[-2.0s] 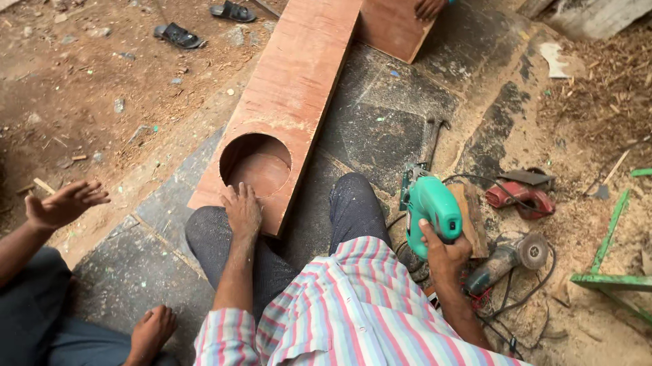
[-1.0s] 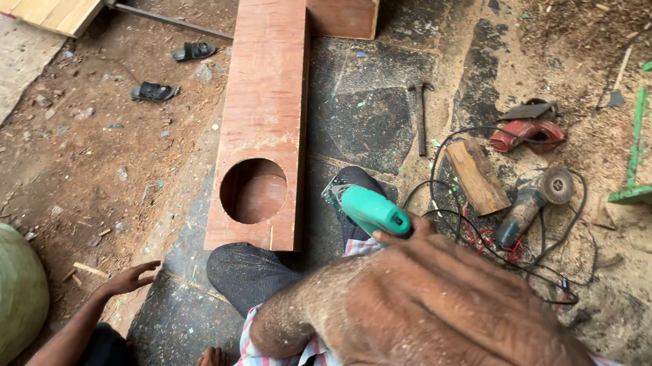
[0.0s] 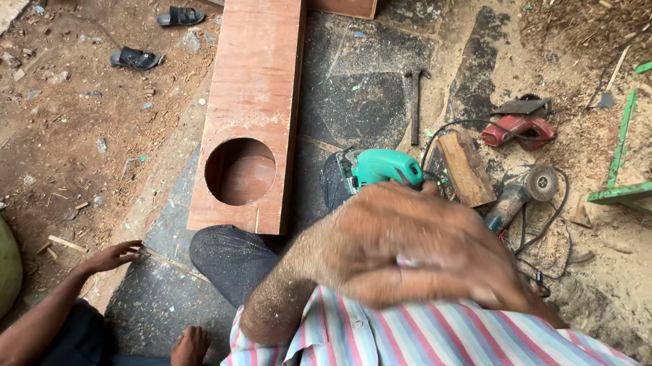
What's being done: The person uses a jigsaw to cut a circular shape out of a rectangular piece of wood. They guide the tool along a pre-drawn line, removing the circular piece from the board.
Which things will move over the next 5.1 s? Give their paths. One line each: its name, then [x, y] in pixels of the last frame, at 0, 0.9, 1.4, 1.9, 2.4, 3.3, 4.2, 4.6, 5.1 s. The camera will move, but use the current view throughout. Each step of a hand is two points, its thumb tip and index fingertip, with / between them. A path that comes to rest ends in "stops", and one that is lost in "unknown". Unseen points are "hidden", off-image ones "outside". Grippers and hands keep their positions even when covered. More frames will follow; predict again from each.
teal electric jigsaw: [382, 170] [370, 193] [350, 190] [328, 203] [316, 207] [312, 219] [312, 222] [312, 217] [293, 216]
long plywood box with round hole: [254, 102] [254, 102] [194, 171] [180, 211] [212, 206] stops
left hand: [315, 206]/[320, 174] [282, 224]/[253, 208] [224, 232]/[209, 220] [228, 251]/[210, 243] [241, 237]/[221, 224] [247, 271]/[221, 260] [244, 264]/[226, 257] [219, 261]/[201, 256] [161, 279]/[155, 281]
right hand: [384, 193]/[390, 192] [374, 194]/[377, 193] [356, 192]/[359, 185] [332, 201]/[335, 195] [320, 207]/[323, 200] [316, 223]/[320, 211] [317, 223]/[320, 216] [316, 219]/[319, 210] [298, 230]/[304, 214]

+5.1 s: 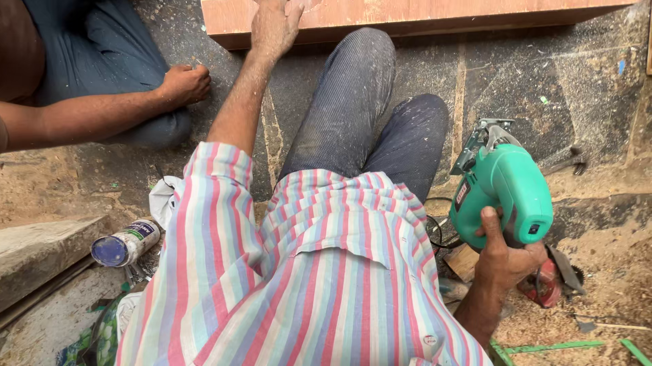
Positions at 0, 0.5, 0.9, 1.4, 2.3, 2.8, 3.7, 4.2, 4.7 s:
teal electric jigsaw: [499, 191] [431, 34] outside outside outside outside outside outside outside
left hand: [300, 8]/outside [288, 23]/[285, 37] [304, 34]/[302, 43] [315, 36]/[314, 46] [309, 25]/[306, 34] [310, 29]/[307, 38] [315, 35]/[312, 41] stops
right hand: [487, 208]/[506, 203] [427, 70]/[447, 63] outside outside outside outside outside outside outside

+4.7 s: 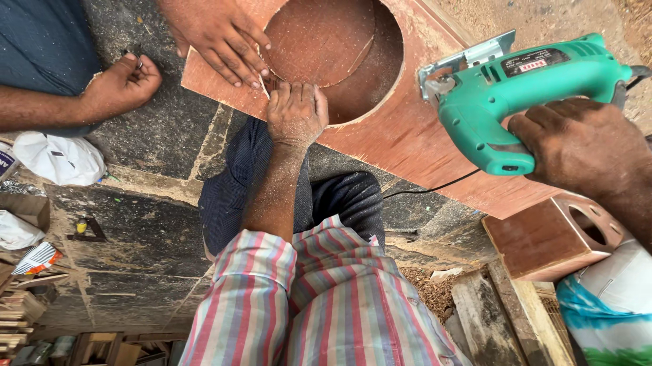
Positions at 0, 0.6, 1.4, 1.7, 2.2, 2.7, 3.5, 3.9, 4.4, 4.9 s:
teal electric jigsaw: [525, 97] [526, 77] [513, 37] [574, 162] [480, 284] [414, 308] [389, 295] [402, 286] [405, 288] [399, 299]
long plywood box with round hole: [410, 107] [410, 107] [410, 107] [410, 107] [410, 107] [563, 38] [526, 25] [479, 55] [487, 52] [616, 40]
left hand: [314, 86]/[306, 88] [315, 80]/[308, 86] [304, 66]/[299, 69] [303, 41]/[296, 47] outside [345, 31]/outside [370, 18]/outside [379, 138]/[348, 110] [374, 142]/[364, 127] [474, 146]/[497, 97]
right hand: [520, 146]/[518, 126] [522, 136]/[530, 115] [531, 92]/[513, 71] [539, 224]/[553, 200] [451, 302]/[474, 308] [408, 309]/[408, 309] [381, 295]/[385, 297] [393, 284]/[395, 285] [394, 288]/[397, 289] [386, 299]/[384, 301]

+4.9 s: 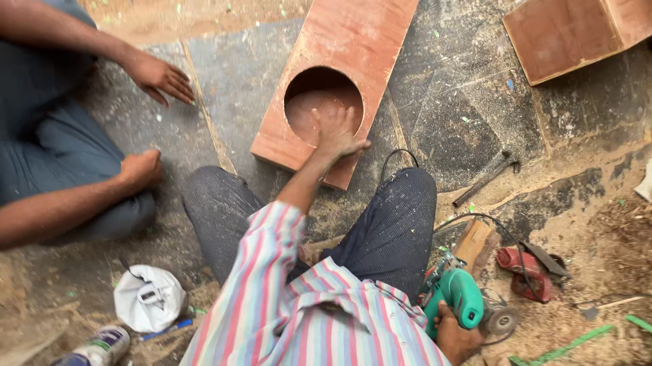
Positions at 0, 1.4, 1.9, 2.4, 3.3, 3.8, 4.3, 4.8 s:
teal electric jigsaw: [453, 295] [458, 315] [460, 275] [440, 241] [434, 166] [431, 159] [434, 161] [439, 152]
long plywood box with round hole: [351, 51] [456, 115] [456, 115] [417, 104] [386, 115] [419, 97] stops
left hand: [367, 137]/[350, 109] [382, 171]/[382, 145] [350, 171]/[360, 146] [432, 144]/[448, 138] [364, 96]/[359, 79] [378, 87]/[373, 67] [379, 93]/[374, 71] [382, 92]/[375, 70]
right hand: [441, 304]/[443, 309] [444, 318]/[448, 320] [446, 282]/[452, 285] [431, 248]/[437, 251] [428, 170]/[431, 175] [425, 162]/[428, 169] [428, 161]/[430, 167] [434, 156]/[437, 160]

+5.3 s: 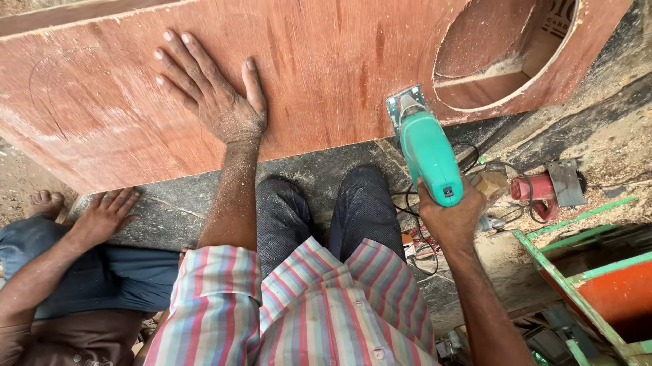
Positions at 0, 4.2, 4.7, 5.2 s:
teal electric jigsaw: [427, 150] [395, 69] [389, 66] [388, 62]
right hand: [420, 177]/[433, 172] [416, 115]/[405, 98] stops

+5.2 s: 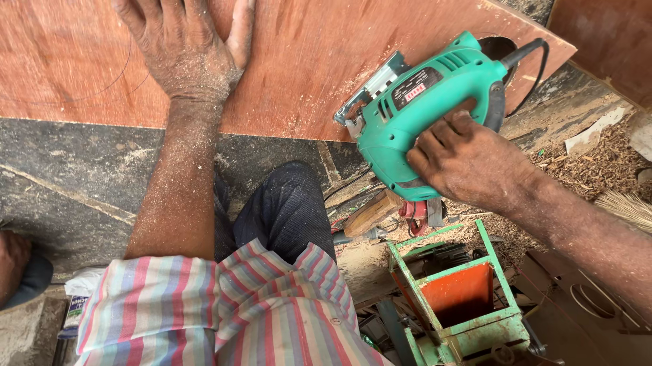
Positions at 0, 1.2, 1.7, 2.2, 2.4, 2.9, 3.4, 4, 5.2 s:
teal electric jigsaw: [428, 114] [428, 103] [438, 158] [315, 202] [278, 198] [230, 165] [218, 134] [252, 113] [286, 96]
left hand: [238, 15]/outside outside unknown
right hand: [434, 169]/[430, 150] [447, 162]/[421, 136] [441, 226]/[446, 198] [306, 238]/[325, 220] [265, 232]/[280, 217] [219, 200]/[230, 192] [197, 156]/[213, 153] [240, 165]/[250, 158] [315, 152]/[316, 118]

